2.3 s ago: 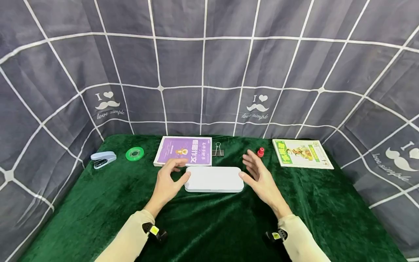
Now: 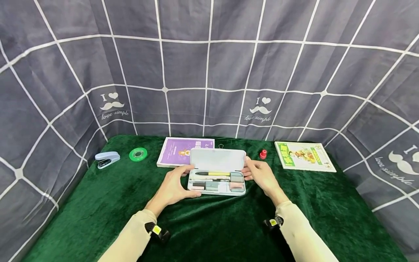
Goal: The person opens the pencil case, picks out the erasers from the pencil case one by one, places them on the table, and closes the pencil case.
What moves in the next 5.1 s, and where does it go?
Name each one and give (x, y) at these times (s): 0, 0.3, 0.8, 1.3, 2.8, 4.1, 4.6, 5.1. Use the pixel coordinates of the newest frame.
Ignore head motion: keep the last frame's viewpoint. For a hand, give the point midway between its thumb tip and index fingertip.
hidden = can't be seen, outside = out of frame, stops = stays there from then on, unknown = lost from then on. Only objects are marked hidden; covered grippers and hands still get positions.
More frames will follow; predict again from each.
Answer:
small blue-gray eraser: (236, 175) (236, 175) (235, 174) (234, 175) (274, 168) (281, 182) stops
right hand: (246, 162) (248, 165) (237, 174) (235, 174) (275, 168) (278, 173) (251, 166) (239, 179)

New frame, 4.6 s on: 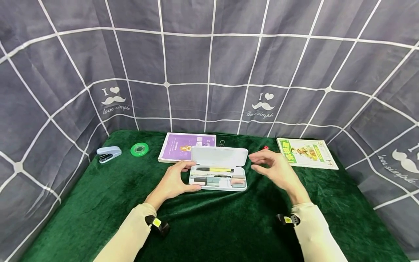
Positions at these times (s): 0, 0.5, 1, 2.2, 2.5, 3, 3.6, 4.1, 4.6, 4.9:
gray eraser: (238, 176) (236, 176) (237, 176) (284, 183) (285, 190) stops
small light blue eraser: (238, 186) (238, 186) (238, 186) (238, 186) (238, 186) (238, 186) (238, 186) (236, 185) (241, 179) (258, 170)
right hand: (253, 163) (240, 175) (240, 176) (288, 182) (286, 191) (286, 192) (257, 169) (237, 185) (243, 179) (261, 170)

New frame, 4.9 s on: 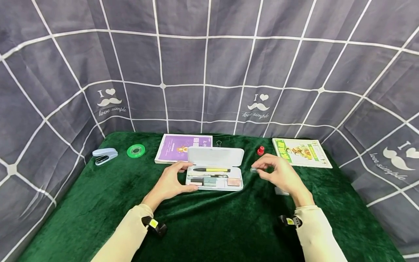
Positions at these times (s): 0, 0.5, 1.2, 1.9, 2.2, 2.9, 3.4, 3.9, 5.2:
salmon pink eraser: (234, 182) (234, 182) (234, 182) (233, 182) (232, 182) (256, 177) (260, 183) (260, 187) (261, 187)
right hand: (257, 170) (259, 175) (257, 169) (234, 178) (232, 182) (256, 177) (261, 185) (259, 188) (210, 175)

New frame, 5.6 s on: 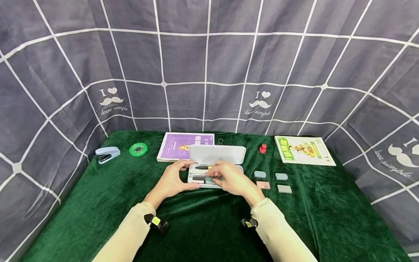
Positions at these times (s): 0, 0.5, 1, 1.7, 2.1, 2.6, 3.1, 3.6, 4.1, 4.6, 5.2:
gray-green eraser: (209, 179) (210, 179) (228, 169) (278, 185) (285, 200) (286, 203) stops
pale whitish eraser: (211, 181) (211, 181) (211, 181) (211, 181) (211, 181) (211, 181) (211, 181) (211, 181) (209, 181) (209, 180) (224, 172)
right hand: (211, 179) (212, 178) (230, 169) (282, 186) (287, 202) (285, 203) (253, 175) (221, 171) (211, 180) (211, 182) (227, 172)

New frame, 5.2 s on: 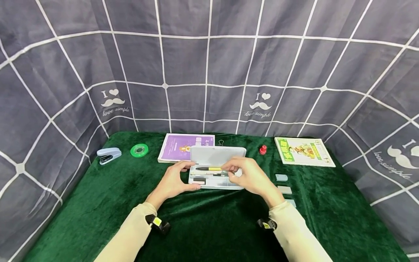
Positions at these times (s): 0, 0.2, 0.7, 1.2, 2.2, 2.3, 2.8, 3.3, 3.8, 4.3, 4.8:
pale whitish eraser: (225, 172) (240, 172) (280, 193) (290, 217) (293, 220) stops
black eraser: (200, 179) (200, 179) (200, 179) (200, 179) (200, 179) (200, 179) (200, 179) (198, 179) (200, 176) (219, 172) (256, 179)
right hand: (228, 173) (244, 172) (283, 193) (290, 220) (263, 186) (253, 180) (212, 166) (199, 179) (201, 175) (222, 171) (257, 179)

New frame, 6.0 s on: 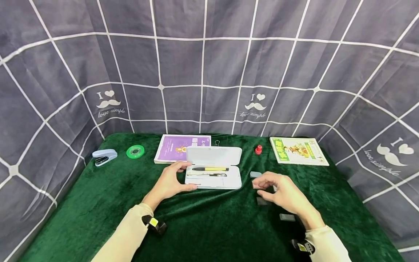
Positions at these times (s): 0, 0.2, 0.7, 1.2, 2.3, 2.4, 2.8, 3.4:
pale pink eraser: (195, 181) (195, 181) (195, 181) (194, 182) (240, 175) (249, 177) (265, 199) (266, 216)
right hand: (257, 188) (247, 177) (211, 167) (194, 181) (241, 174) (250, 177) (266, 199) (268, 220)

